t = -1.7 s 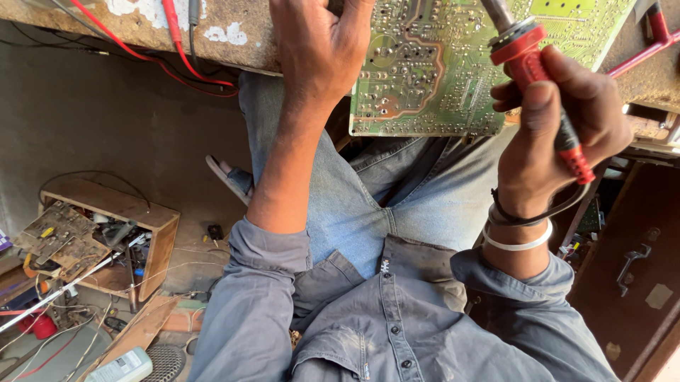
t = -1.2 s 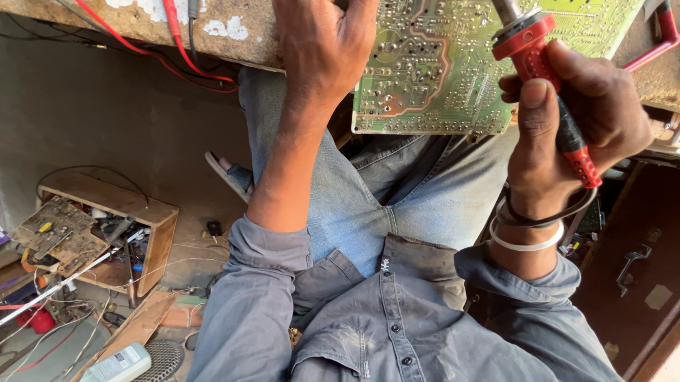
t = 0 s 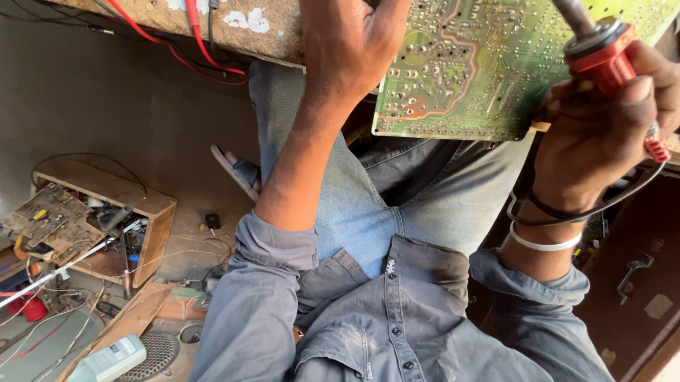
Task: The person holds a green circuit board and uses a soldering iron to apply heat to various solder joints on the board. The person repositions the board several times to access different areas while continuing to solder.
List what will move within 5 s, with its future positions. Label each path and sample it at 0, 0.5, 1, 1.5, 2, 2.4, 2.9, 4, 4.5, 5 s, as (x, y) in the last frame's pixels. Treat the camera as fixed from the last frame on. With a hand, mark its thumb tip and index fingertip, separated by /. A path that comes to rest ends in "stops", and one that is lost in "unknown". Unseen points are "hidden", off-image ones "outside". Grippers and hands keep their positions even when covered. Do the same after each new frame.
green circuit board: (494, 53) (492, 57) (493, 54) (507, 39) (517, 40) (516, 49) (509, 52) stops
red-handled soldering iron: (603, 62) (570, 82) (565, 75) (565, 72) (563, 71) (565, 74) (567, 71) (566, 75) stops
left hand: outside/(375, 23) outside/(367, 16) outside/(362, 21) (409, 34)/outside outside outside/(359, 15) outside/(353, 14) outside outside outside
right hand: (642, 91)/(622, 67) (612, 111)/(600, 85) (607, 109)/(595, 86) (608, 106)/(599, 80) (607, 105)/(591, 81) (610, 107)/(591, 82) (611, 108)/(593, 82) (609, 111)/(596, 81) (606, 112)/(592, 85) (601, 111)/(588, 84)

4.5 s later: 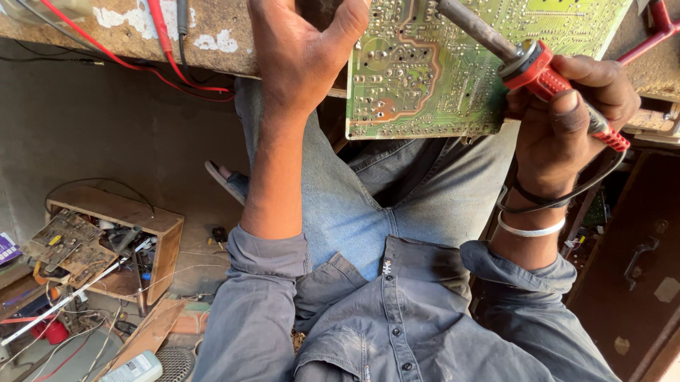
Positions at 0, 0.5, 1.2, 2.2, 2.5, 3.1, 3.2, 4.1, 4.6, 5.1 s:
green circuit board: (465, 53) (465, 52) outside outside outside outside stops
red-handled soldering iron: (528, 69) (527, 70) (526, 65) (518, 74) (518, 76) stops
left hand: (362, 3)/outside (363, 2)/outside outside outside outside (369, 1)/outside (370, 1)/outside (367, 4)/outside stops
right hand: (571, 103)/(560, 76) (566, 103)/(555, 75) (565, 95)/(555, 70) (554, 99)/(543, 73) stops

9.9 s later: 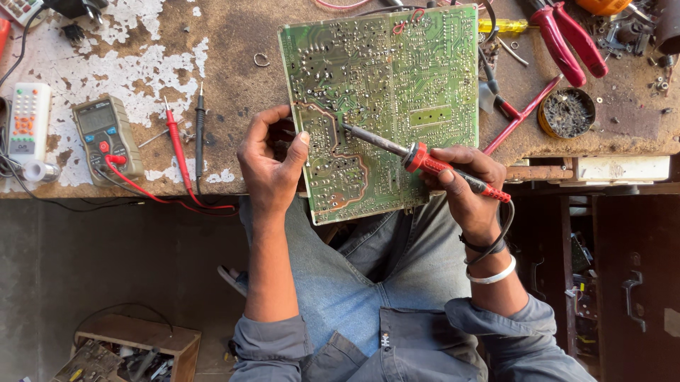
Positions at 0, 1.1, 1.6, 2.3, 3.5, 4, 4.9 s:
green circuit board: (382, 111) hidden hidden (345, 114) (352, 112) stops
red-handled soldering iron: (419, 158) (419, 177) (411, 176) (416, 180) (422, 181) (421, 181) (410, 178)
right hand: (442, 171)/(436, 155) (434, 193)/(427, 173) (425, 194)/(418, 173) (428, 196)/(421, 171) (433, 193)/(422, 167) (431, 194)/(422, 167) (424, 195)/(416, 170)

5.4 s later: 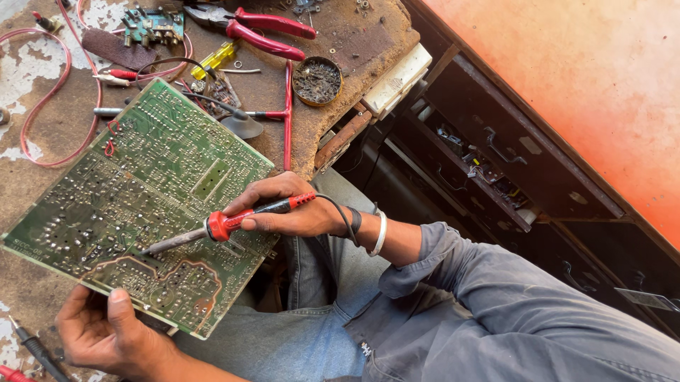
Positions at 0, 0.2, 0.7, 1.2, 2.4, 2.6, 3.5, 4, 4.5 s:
green circuit board: (151, 207) (151, 207) (152, 203) (152, 204) (153, 205) (153, 205) (153, 196) (164, 197) (156, 192)
red-handled soldering iron: (221, 225) (221, 226) (221, 224) (220, 224) (222, 225) (221, 225) (218, 208) (218, 194) (218, 151)
left hand: (117, 293)/(85, 284) (117, 294)/(86, 283) (119, 289)/(88, 282) (118, 289)/(89, 282) (121, 291)/(90, 284) (122, 291)/(92, 285) (114, 280)/(82, 275) (109, 266)/(82, 260) (109, 269)/(82, 261)
right hand: (242, 227)/(225, 212) (242, 228)/(225, 211) (245, 227)/(229, 210) (247, 227)/(231, 210) (247, 227)/(230, 212) (246, 227)/(229, 211) (240, 211)/(228, 196) (241, 187)/(232, 176) (244, 148)/(235, 134)

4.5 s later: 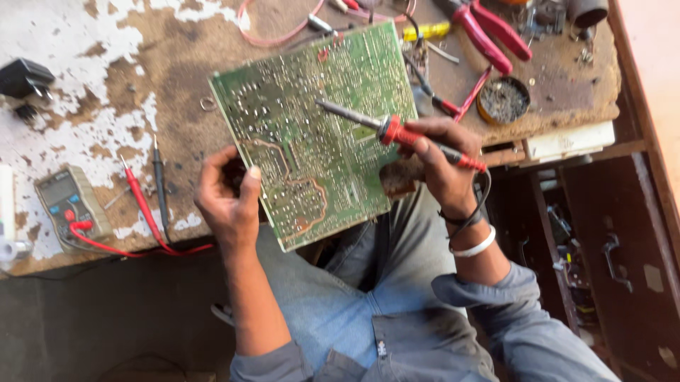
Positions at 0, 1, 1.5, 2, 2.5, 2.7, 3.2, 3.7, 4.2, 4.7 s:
green circuit board: (319, 133) (322, 134) (320, 149) (322, 158) stops

